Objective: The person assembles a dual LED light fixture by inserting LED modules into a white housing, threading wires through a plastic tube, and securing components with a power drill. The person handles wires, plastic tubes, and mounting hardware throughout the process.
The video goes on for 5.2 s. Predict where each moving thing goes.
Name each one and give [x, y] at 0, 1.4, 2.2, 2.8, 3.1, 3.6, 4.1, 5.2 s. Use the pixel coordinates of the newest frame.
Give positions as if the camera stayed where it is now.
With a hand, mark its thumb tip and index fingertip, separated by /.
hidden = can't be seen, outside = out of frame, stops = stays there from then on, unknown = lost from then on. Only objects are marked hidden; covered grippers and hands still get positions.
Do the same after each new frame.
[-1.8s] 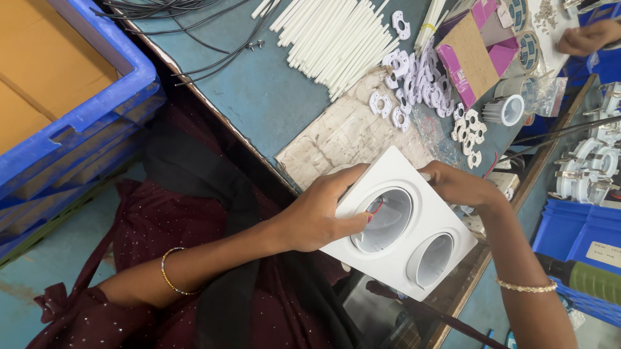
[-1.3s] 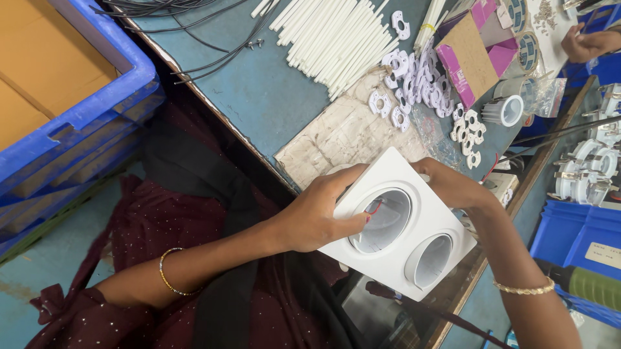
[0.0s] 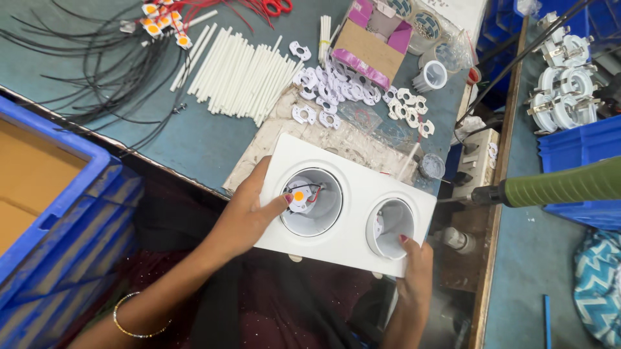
white dual LED light fixture housing: [349, 210] [366, 251] [378, 224] [366, 231] [356, 242] [362, 259] [369, 228] [367, 239]
left hand: [285, 191]/[285, 156] [304, 191]/[326, 200] [299, 182]/[320, 179] [298, 200]/[315, 194] [307, 204]/[321, 203] [316, 213]/[325, 219] [308, 192]/[323, 189] [294, 210]/[300, 180]
right hand: [405, 238]/[396, 231] [446, 288]/[447, 262] [430, 272]/[431, 251] [430, 273]/[434, 252] [429, 281]/[435, 256] [443, 284]/[453, 255] [426, 273]/[432, 248] [437, 277]/[441, 252]

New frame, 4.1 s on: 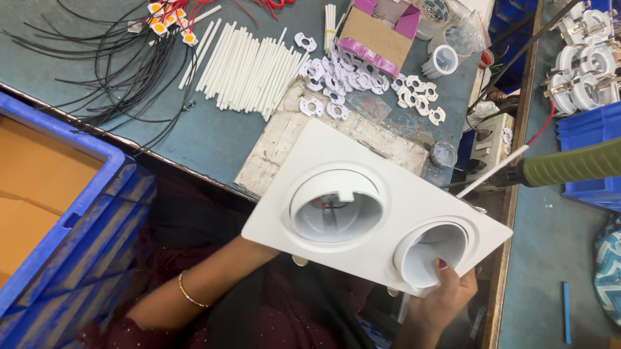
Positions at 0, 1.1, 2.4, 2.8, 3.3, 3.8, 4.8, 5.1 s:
white dual LED light fixture housing: [380, 219] [379, 229] [381, 256] [381, 240] [372, 249] [390, 237] [367, 198] [350, 185]
left hand: [318, 184]/[334, 182] [304, 200]/[310, 171] [308, 209]/[329, 208] [307, 197]/[327, 212] [315, 183]/[327, 198] [303, 174]/[327, 180] [304, 214]/[305, 181] [299, 216]/[298, 182]
right hand: [441, 264]/[447, 239] [452, 268]/[457, 244] [465, 268]/[473, 245] [457, 257]/[468, 233] [454, 269]/[465, 243] [470, 263]/[482, 236] [442, 194]/[438, 181] [416, 168]/[410, 155]

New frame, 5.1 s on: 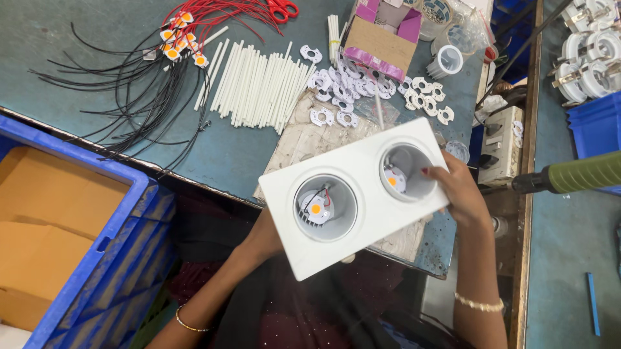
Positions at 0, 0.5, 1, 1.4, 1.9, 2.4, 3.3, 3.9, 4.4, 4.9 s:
white dual LED light fixture housing: [361, 194] [359, 190] [356, 188] [355, 189] [355, 189] [358, 189] [357, 187] [354, 193] [351, 191] [347, 193]
left hand: [313, 229]/[308, 195] [272, 186]/[275, 166] [303, 202]/[302, 192] [307, 202]/[308, 183] [305, 199]/[312, 188] [304, 194]/[313, 186] [302, 201]/[307, 186] [301, 214]/[294, 203] stops
right hand: [427, 172]/[419, 159] [414, 153]/[422, 132] [327, 208]/[329, 198] [325, 200]/[324, 187] [321, 197]/[321, 182] [327, 198]/[322, 185] [316, 219]/[320, 199] [323, 222]/[321, 215] [324, 217]/[319, 208] [325, 214]/[312, 200]

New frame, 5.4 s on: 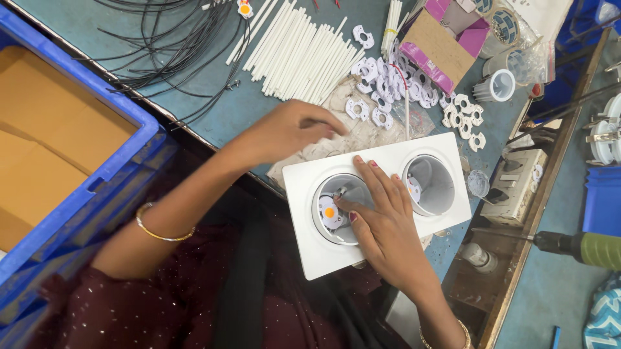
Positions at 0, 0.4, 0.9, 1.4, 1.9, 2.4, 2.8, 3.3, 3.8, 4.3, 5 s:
white dual LED light fixture housing: [381, 200] [380, 200] [379, 200] [375, 201] stops
left hand: [335, 157]/[344, 156] [335, 172]/[347, 169] [340, 177]/[347, 176] [346, 170]/[352, 177] [342, 153]/[351, 159] [334, 176]/[338, 182] [332, 179]/[336, 186] [332, 179]/[335, 182] [331, 179]/[336, 184] [330, 182]/[333, 185] [334, 177]/[340, 181]
right hand: [356, 218]/[338, 201] [355, 221]/[335, 203] [353, 222]/[333, 204] [353, 225]/[329, 206] [352, 225]/[329, 207] [353, 224]/[330, 204] [351, 229]/[332, 205] [352, 230]/[336, 204] [348, 231]/[330, 205] [349, 236]/[330, 213] [351, 234]/[334, 209]

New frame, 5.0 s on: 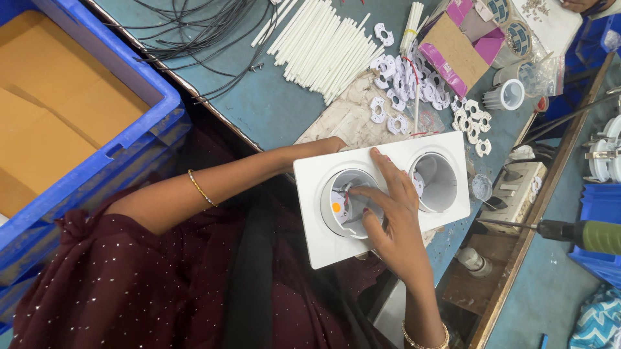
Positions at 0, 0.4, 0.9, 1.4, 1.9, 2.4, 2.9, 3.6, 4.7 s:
white dual LED light fixture housing: [385, 194] [387, 191] [388, 197] [389, 198] [388, 199] [389, 201] [389, 210] [392, 212] [412, 212]
left hand: [349, 170]/[353, 174] [348, 172]/[353, 178] [347, 169]/[352, 174] [347, 164]/[349, 173] [346, 163]/[347, 169] [344, 164]/[348, 173] [287, 182]/[311, 159] [340, 224]/[331, 189] [348, 196]/[350, 180]
right hand: [368, 220]/[353, 196] [371, 217]/[356, 191] [373, 219]/[358, 194] [374, 221]/[358, 193] [374, 222]/[359, 194] [375, 222]/[359, 194] [429, 214]/[427, 192] [465, 207]/[459, 203] [456, 253]/[493, 236]

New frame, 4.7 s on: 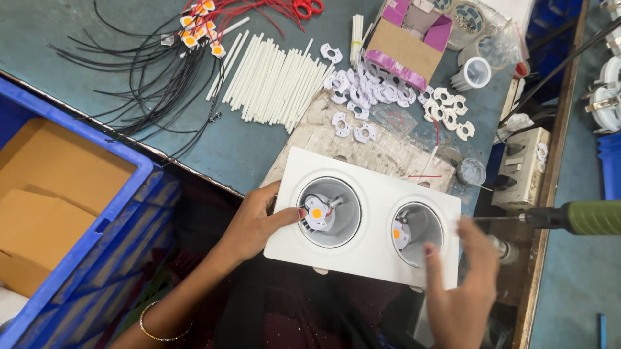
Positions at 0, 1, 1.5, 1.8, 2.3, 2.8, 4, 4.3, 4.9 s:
left hand: [301, 220]/[305, 203] [319, 199]/[342, 154] [328, 190]/[340, 161] [324, 194]/[337, 161] [318, 188]/[343, 154] [314, 193]/[356, 153] [322, 203]/[348, 156] [319, 190]/[349, 157] [319, 186]/[345, 162]
right hand: [421, 250]/[453, 224] [316, 251]/[329, 212] [315, 247]/[331, 217] [385, 194]/[380, 186] [407, 172]/[402, 170] [404, 158]/[401, 163] [406, 158]/[405, 164] [405, 162]/[406, 167] [420, 159]/[426, 162]

